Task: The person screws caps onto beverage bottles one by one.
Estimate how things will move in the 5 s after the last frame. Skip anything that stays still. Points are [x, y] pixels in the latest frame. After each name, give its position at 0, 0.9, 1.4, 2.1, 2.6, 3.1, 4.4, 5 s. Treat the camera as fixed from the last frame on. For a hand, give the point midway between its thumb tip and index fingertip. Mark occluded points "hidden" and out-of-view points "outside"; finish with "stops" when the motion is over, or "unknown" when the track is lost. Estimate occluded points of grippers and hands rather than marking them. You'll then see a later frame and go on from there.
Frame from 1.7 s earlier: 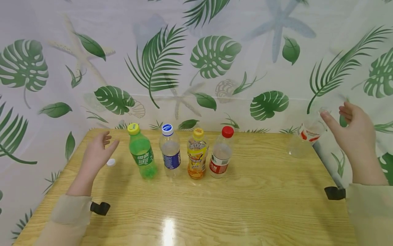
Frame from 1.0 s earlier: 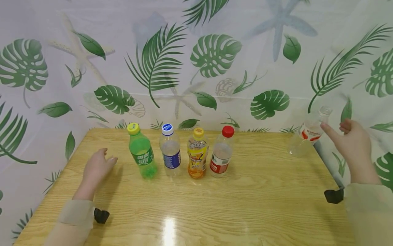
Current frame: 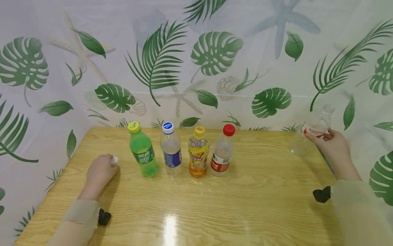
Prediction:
clear plastic bottle with red and white label: [313, 131] [314, 131] [313, 131] [312, 129] [313, 129] [312, 128] [318, 113] [306, 102]
right hand: [316, 130] [310, 130] [307, 129] [305, 124] [304, 126] [304, 127] [307, 113] [294, 106]

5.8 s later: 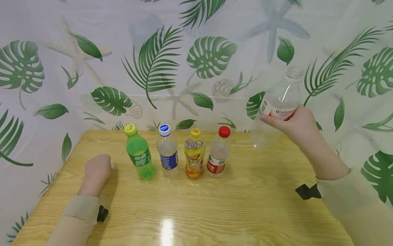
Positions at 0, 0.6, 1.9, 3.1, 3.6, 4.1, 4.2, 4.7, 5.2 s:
clear plastic bottle with red and white label: [278, 108] [258, 124] [223, 168] [212, 179] [211, 179] [212, 177] [212, 177] stops
right hand: [267, 112] [248, 128] [219, 167] [210, 175] stops

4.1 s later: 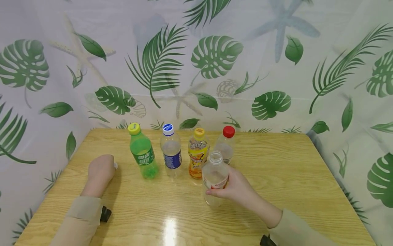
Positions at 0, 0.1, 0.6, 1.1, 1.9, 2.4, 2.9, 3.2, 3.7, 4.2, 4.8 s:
white bottle cap: [115, 165] [115, 165] [116, 166] [116, 166] [116, 165] [116, 165] [115, 165] [114, 167] [109, 154] [108, 138] [112, 124]
left hand: [126, 164] [126, 164] [126, 165] [126, 165] [126, 165] [126, 165] [127, 165] [126, 166] [124, 154] [121, 140] [126, 126]

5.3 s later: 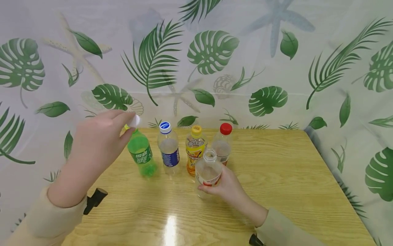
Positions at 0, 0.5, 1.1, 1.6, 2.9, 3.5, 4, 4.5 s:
white bottle cap: [134, 121] [169, 127] [194, 139] [211, 150] [212, 155] [211, 154] [211, 152] [211, 155]
left hand: [146, 122] [176, 127] [196, 137] [209, 146] [215, 153] [219, 153] stops

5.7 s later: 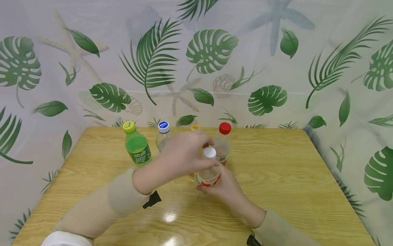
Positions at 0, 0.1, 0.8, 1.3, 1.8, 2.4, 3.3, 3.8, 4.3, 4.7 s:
clear plastic bottle with red and white label: [208, 176] [208, 176] [208, 175] [207, 175] [207, 175] [207, 176] [207, 175] [207, 175] [210, 176] [221, 177]
white bottle cap: [209, 152] [209, 152] [209, 155] [209, 152] [209, 153] [209, 156] [209, 155] [209, 154] [214, 156] [226, 158]
left hand: [218, 154] [218, 155] [219, 155] [217, 155] [218, 154] [218, 156] [209, 161] [209, 172] [212, 175] [221, 176]
right hand: [207, 170] [207, 170] [206, 170] [207, 170] [206, 169] [207, 171] [207, 171] [207, 173] [211, 175] [220, 177]

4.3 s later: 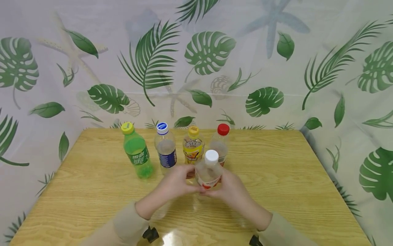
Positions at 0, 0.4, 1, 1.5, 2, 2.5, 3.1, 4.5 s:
clear plastic bottle with red and white label: [208, 176] [219, 177] [237, 174] [248, 167] [251, 160] [251, 155] [249, 151] [248, 150]
white bottle cap: [212, 156] [224, 159] [245, 155] [256, 146] [260, 139] [258, 134] [257, 129] [255, 128]
left hand: [210, 176] [219, 177] [234, 174] [243, 166] [245, 159] [244, 155] [245, 157] [235, 169]
right hand: [209, 176] [219, 177] [235, 177] [244, 170] [248, 162] [248, 157] [246, 152] [247, 156]

